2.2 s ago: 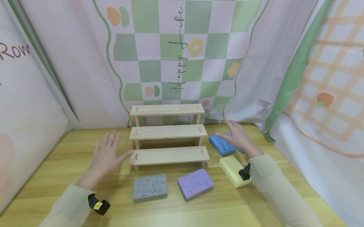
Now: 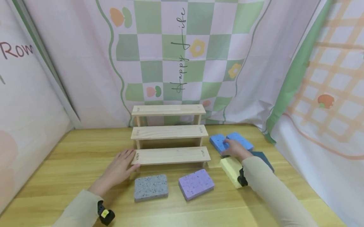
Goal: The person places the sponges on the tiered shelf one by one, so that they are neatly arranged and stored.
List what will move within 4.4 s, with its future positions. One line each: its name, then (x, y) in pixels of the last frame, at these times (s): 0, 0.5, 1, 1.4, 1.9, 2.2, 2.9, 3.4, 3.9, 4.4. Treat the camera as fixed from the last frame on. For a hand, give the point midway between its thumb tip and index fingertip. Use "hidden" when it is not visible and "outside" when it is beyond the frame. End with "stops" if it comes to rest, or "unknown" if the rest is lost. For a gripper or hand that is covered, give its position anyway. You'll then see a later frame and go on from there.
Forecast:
blue speckled sponge: (221, 144) (222, 144) (224, 138) (227, 129) (230, 118) (226, 111) (209, 101) (192, 101) (177, 104) (166, 108)
right hand: (230, 148) (232, 147) (234, 139) (238, 132) (241, 120) (237, 114) (221, 105) (205, 104) (191, 107) (179, 111)

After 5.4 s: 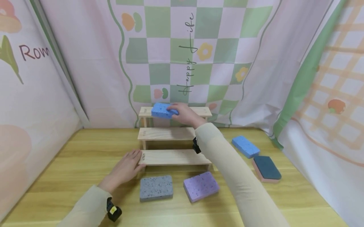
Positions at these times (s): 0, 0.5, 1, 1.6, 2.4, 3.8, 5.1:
right hand: (177, 112) (177, 111) (177, 111) (179, 109) (193, 109) (231, 117) (253, 138)

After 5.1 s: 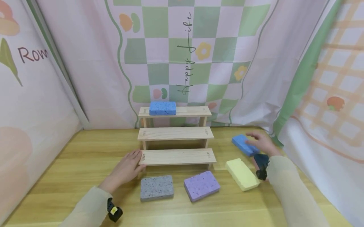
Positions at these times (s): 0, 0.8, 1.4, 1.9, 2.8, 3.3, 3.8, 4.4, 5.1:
blue speckled sponge: (245, 146) (244, 146) (244, 145) (243, 146) (242, 133) (239, 123) (231, 113) (218, 108) (205, 108)
right hand: (253, 137) (251, 146) (252, 149) (253, 150) (253, 135) (249, 125) (243, 117) (230, 113) (217, 112)

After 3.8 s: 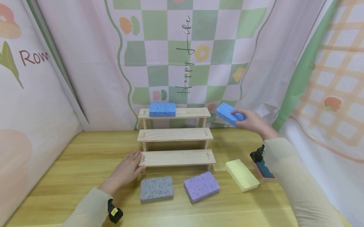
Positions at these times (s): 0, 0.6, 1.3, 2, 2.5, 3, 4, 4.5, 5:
blue speckled sponge: (230, 114) (217, 109) (204, 109) (196, 111) (192, 111) stops
right hand: (241, 118) (229, 113) (216, 113) (209, 114) (204, 114) (203, 113) (203, 111) (205, 110) (211, 109)

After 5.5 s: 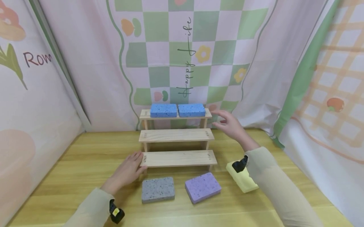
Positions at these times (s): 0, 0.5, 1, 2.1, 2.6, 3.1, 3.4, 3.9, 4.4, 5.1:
pale yellow sponge: (242, 177) (242, 177) (242, 177) (242, 177) (242, 175) (241, 174) (241, 172) (241, 166) (241, 155) (236, 138)
right hand: (219, 117) (227, 132) (234, 151) (243, 172) (246, 179) (246, 179) (247, 177) (250, 170) (250, 159) (245, 143)

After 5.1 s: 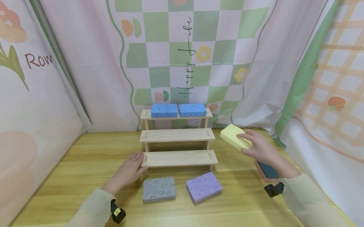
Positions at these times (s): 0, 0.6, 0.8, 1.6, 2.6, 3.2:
pale yellow sponge: (237, 137) (215, 134) (209, 134) (186, 134) (169, 136) (164, 136)
right hand: (246, 143) (226, 138) (220, 139) (198, 139) (181, 140) (176, 141)

